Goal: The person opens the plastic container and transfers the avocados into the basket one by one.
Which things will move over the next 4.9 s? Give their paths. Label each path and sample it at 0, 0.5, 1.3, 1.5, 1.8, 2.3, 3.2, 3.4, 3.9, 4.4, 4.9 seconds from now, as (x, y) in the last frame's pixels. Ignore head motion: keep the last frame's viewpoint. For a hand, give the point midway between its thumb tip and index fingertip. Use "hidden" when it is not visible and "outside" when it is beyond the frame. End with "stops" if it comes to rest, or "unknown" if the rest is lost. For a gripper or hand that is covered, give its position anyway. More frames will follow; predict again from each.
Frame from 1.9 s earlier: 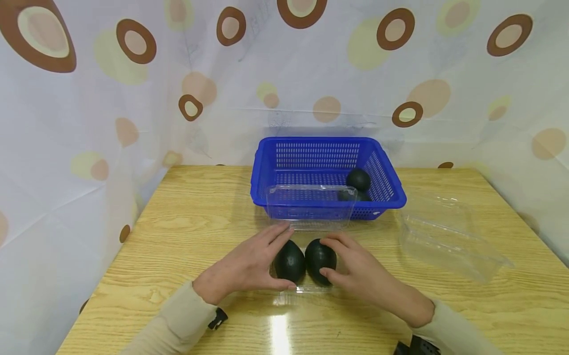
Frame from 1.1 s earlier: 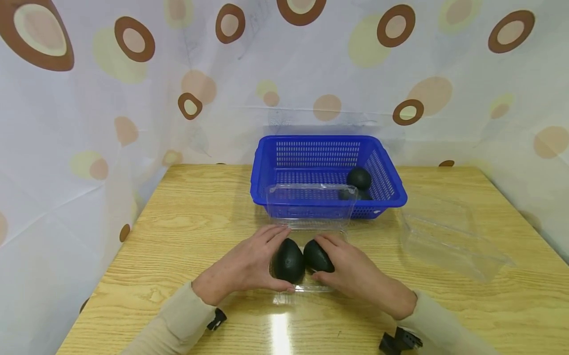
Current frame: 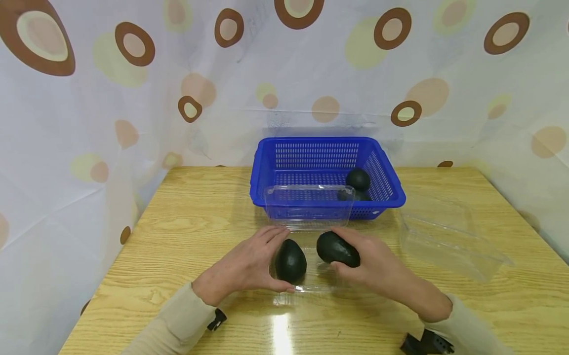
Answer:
dark green avocado: (338, 250) (363, 241) (386, 205) (383, 196) (373, 184) (354, 178) (325, 182) (324, 186) (324, 189) (326, 192) (327, 196)
right hand: (336, 243) (357, 232) (381, 198) (379, 190) (370, 178) (353, 174) (324, 181) (321, 184) (321, 190) (324, 190) (330, 185)

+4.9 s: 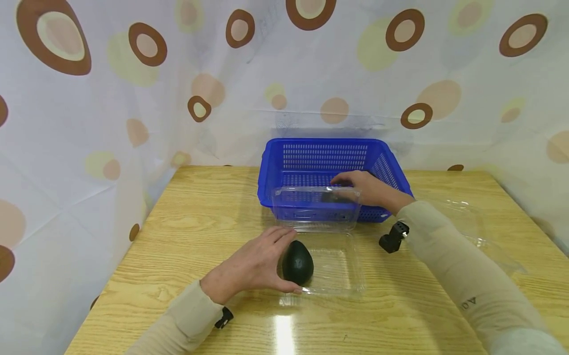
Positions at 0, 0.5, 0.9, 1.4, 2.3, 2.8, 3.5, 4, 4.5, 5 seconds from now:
right hand: (337, 187) (350, 174) (357, 167) (356, 175) (345, 213) (334, 232) (324, 249) (312, 257) (303, 262) (307, 261)

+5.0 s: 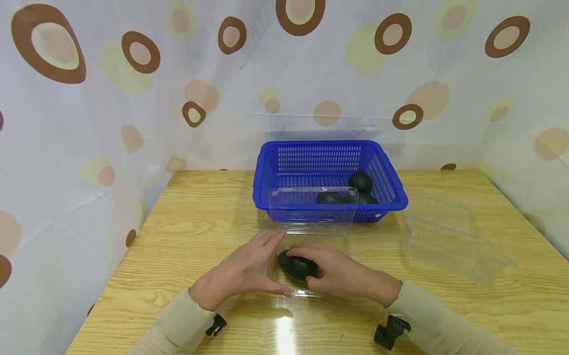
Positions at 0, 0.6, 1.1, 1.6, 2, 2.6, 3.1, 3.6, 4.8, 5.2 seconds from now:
dark green avocado: (299, 266) (301, 265) (311, 260) (332, 250) (346, 240) (372, 216) (384, 204) (388, 193) (365, 178) (356, 178)
right hand: (302, 262) (300, 263) (310, 256) (331, 247) (343, 237) (369, 215) (382, 202) (384, 191) (361, 178) (352, 177)

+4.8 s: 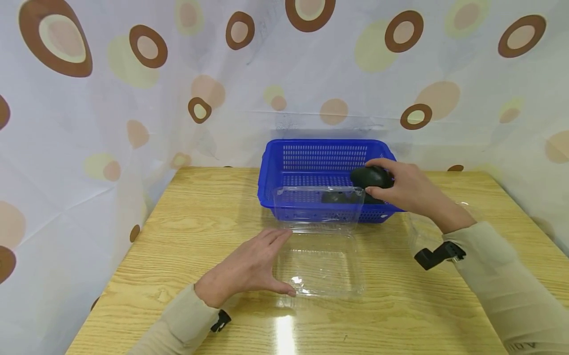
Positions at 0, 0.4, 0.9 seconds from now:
dark green avocado: (372, 178) (362, 178) (353, 178)
right hand: (368, 178) (359, 177) (352, 176)

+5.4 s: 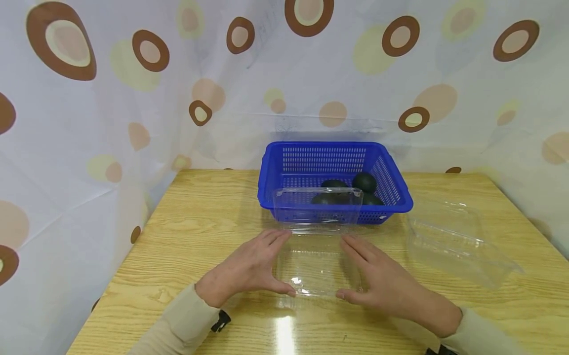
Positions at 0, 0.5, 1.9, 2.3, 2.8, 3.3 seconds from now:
clear plastic clamshell container: (317, 241) (317, 241) (254, 245) (238, 247) (222, 237) (225, 238)
left hand: (299, 257) (299, 258) (244, 257) (229, 255) (217, 253) (214, 251)
right hand: (343, 260) (340, 261) (283, 254) (268, 247) (255, 243) (252, 242)

